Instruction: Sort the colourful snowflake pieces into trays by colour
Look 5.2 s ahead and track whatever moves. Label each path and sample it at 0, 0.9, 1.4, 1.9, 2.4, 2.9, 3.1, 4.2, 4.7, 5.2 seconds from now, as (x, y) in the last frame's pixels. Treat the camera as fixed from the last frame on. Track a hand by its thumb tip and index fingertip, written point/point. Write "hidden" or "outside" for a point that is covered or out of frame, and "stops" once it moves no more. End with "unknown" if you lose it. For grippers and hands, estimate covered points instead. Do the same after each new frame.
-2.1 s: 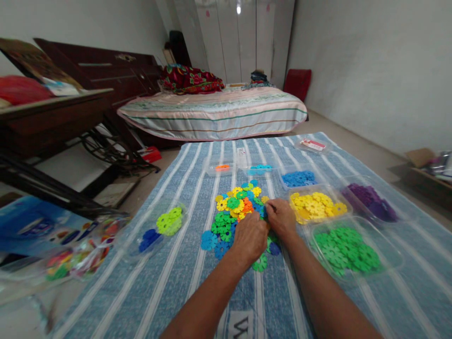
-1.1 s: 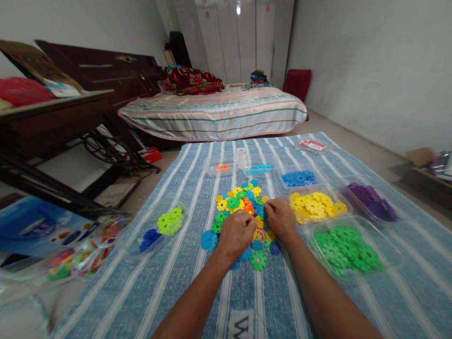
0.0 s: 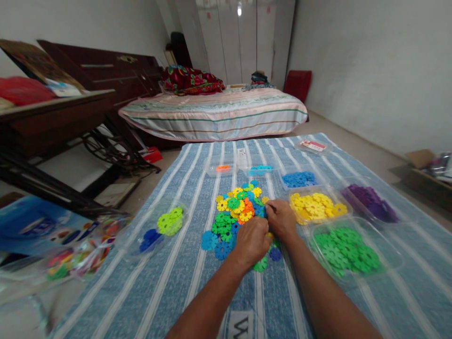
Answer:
yellow snowflake piece: hidden hidden (260, 224) (270, 207) hidden hidden hidden hidden hidden hidden
left hand: (267, 236)/(266, 236) (259, 223)/(255, 224) (256, 225)/(256, 227) (267, 210)/(268, 213) (249, 235)/(254, 236) (248, 240)/(251, 237) (248, 240)/(249, 239) (262, 233)/(260, 236) (257, 243)/(257, 244) (256, 227)/(259, 229)

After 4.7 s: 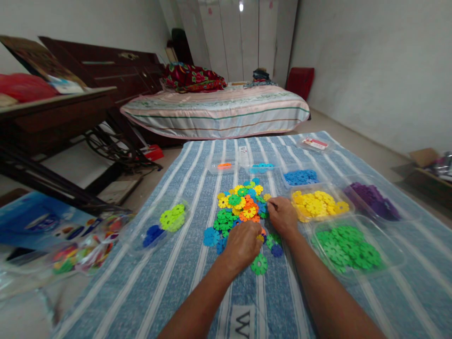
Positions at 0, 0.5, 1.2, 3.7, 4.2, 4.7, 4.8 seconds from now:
left hand: (258, 239)/(258, 241) (258, 223)/(260, 226) (246, 219)/(245, 215) unknown

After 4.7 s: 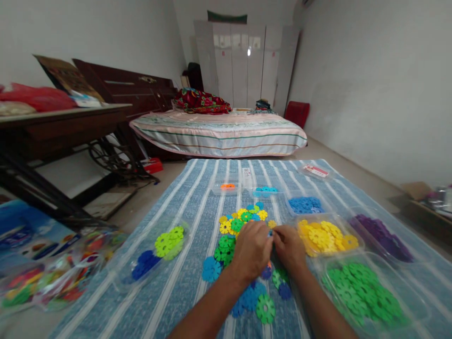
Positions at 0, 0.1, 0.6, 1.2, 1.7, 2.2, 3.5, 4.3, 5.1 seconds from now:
yellow snowflake pieces: hidden hidden hidden hidden (240, 236) (240, 233) (232, 226) (239, 231) (254, 226)
left hand: (279, 239)/(280, 239) (255, 236)/(257, 234) (239, 238)/(237, 229) (241, 243)/(242, 231) (237, 243)/(241, 235) (239, 238)/(240, 238) (236, 227)/(235, 225) (240, 231)/(242, 229) (258, 228)/(258, 227)

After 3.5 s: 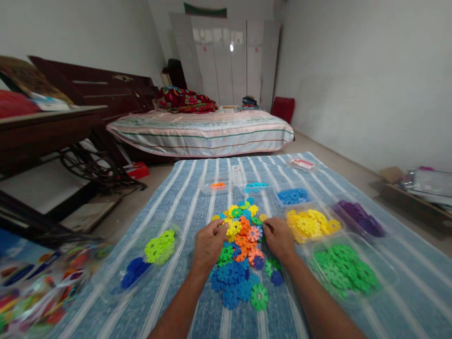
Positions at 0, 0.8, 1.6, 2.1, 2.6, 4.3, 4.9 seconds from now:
yellow snowflake pieces: (225, 224) (232, 228) (246, 222) hidden hidden hidden hidden
left hand: (228, 224)/(228, 223) (233, 228)/(235, 226) (250, 223)/(250, 222) (305, 212)/(308, 204) (286, 214)/(290, 215) (268, 234)/(267, 232) (238, 248)/(237, 247)

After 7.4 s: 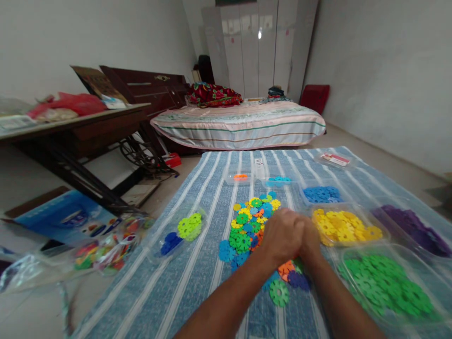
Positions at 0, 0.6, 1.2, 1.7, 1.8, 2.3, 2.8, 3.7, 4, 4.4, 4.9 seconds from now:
yellow snowflake piece: hidden (236, 224) (238, 219) (286, 213) hidden hidden hidden hidden hidden hidden hidden
left hand: (298, 221)/(299, 225) (239, 226)/(236, 229) (242, 219)/(238, 224) (285, 216)/(286, 218) (263, 220)/(264, 222) (244, 229)/(244, 219) (237, 223)/(241, 216) (241, 223)/(244, 218) stops

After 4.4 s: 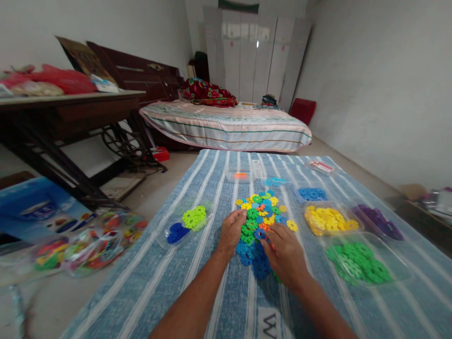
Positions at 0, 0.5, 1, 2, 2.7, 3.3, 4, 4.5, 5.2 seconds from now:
clear tray with orange pieces: (241, 176) (241, 176) (241, 176) (241, 176) (241, 176) (236, 177) (235, 184) (239, 186) (239, 186)
green snowflake piece: hidden (252, 219) (345, 247) hidden hidden hidden hidden hidden hidden
left hand: (246, 212)/(249, 212) (247, 213)/(248, 212) (248, 213)/(250, 213) (248, 213)/(250, 214) (247, 216)/(250, 219) (246, 217)/(250, 221) (248, 218)/(251, 224) (249, 218)/(252, 222) (250, 218)/(252, 219)
right hand: (265, 241)/(263, 236) (252, 226)/(253, 228) (332, 234)/(331, 234) (282, 244)/(285, 237) (259, 193)/(262, 200) (242, 181)/(240, 180) (244, 188)/(240, 188) (270, 199)/(267, 198) (287, 245)/(285, 251)

